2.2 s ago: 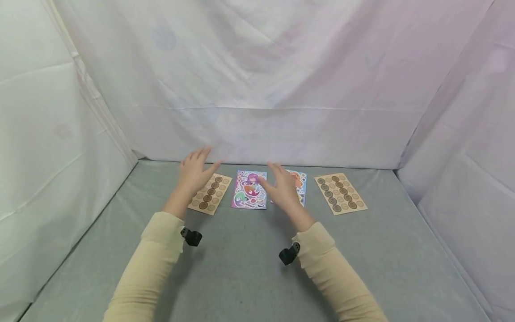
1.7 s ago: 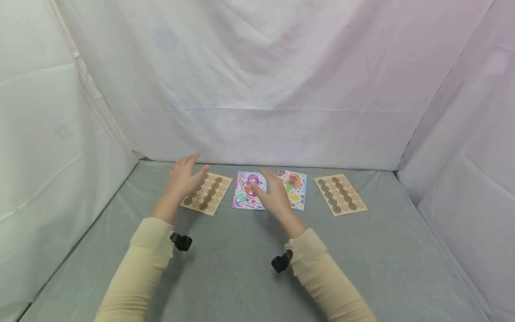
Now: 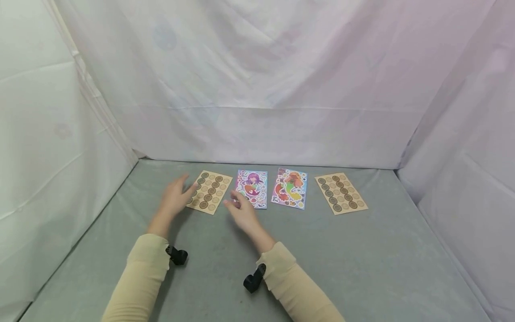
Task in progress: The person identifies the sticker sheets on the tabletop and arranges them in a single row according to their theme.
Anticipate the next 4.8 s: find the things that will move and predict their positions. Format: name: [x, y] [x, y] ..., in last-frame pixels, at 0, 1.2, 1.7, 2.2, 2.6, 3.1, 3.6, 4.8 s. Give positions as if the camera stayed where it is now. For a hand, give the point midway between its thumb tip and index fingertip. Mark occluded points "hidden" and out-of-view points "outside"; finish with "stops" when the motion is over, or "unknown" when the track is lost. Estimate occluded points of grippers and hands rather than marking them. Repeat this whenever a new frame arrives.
brown sheet of round stickers: [208, 191] [208, 191] [208, 191] [208, 193] [208, 193] [207, 197] [207, 199] [204, 206]
left hand: [190, 180] [188, 183] [189, 185] [188, 186] [186, 187] [183, 191] [185, 195] [181, 200]

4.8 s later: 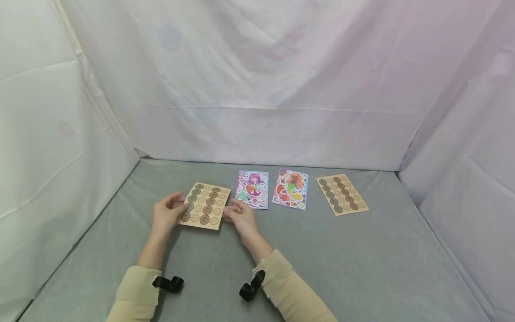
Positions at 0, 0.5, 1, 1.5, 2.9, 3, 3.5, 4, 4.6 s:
brown sheet of round stickers: [205, 206] [207, 208] [205, 212] [204, 218] [202, 235] stops
left hand: [183, 199] [183, 202] [181, 205] [183, 210] [185, 221] [185, 222] [185, 224] stops
right hand: [227, 205] [226, 209] [226, 211] [226, 217] [224, 231] stops

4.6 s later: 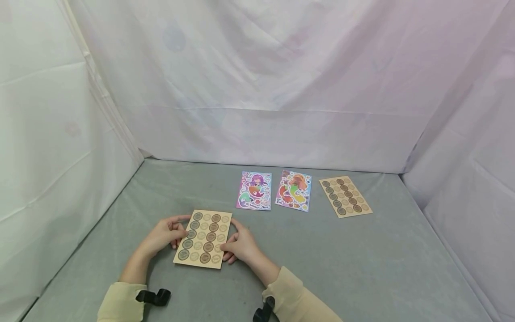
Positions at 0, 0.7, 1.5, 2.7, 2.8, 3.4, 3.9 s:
left hand: [189, 227] [188, 227] [189, 226] [192, 209] [194, 207] [204, 199] [214, 196]
right hand: [225, 234] [224, 235] [223, 236] [230, 227] [230, 226] [237, 215] [252, 209]

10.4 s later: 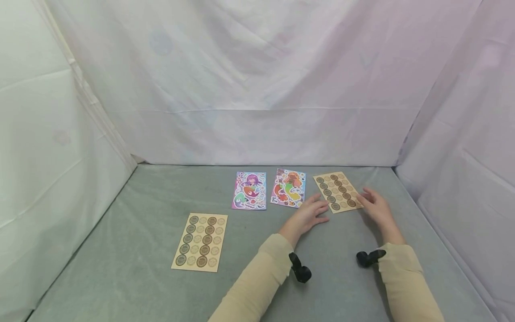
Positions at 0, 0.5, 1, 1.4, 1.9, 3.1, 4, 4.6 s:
brown sheet of round stickers: [339, 192] [339, 191] [338, 191] [339, 194] [340, 197] [341, 203] [337, 202] [334, 199]
left hand: [327, 199] [329, 199] [332, 201] [330, 203] [329, 204] [325, 204] [320, 203] [316, 201]
right hand: [365, 192] [365, 192] [366, 195] [365, 197] [365, 200] [365, 204] [361, 202] [356, 201]

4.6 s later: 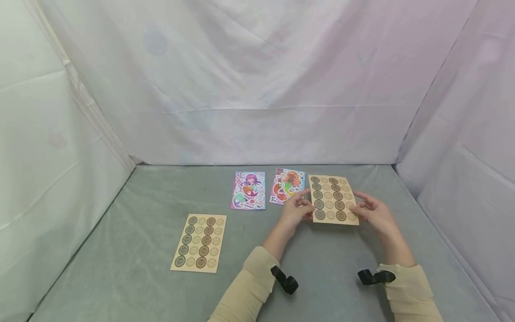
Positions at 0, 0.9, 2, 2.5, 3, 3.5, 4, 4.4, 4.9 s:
brown sheet of round stickers: [333, 199] [328, 195] [316, 194] [308, 198] [298, 204] [289, 211] [280, 215] [273, 218] [265, 224]
left hand: [315, 200] [308, 196] [295, 196] [287, 199] [276, 203] [266, 208] [257, 210] [251, 213] [242, 218]
right hand: [355, 200] [351, 197] [339, 197] [331, 199] [320, 204] [310, 210] [301, 214] [296, 217] [286, 222]

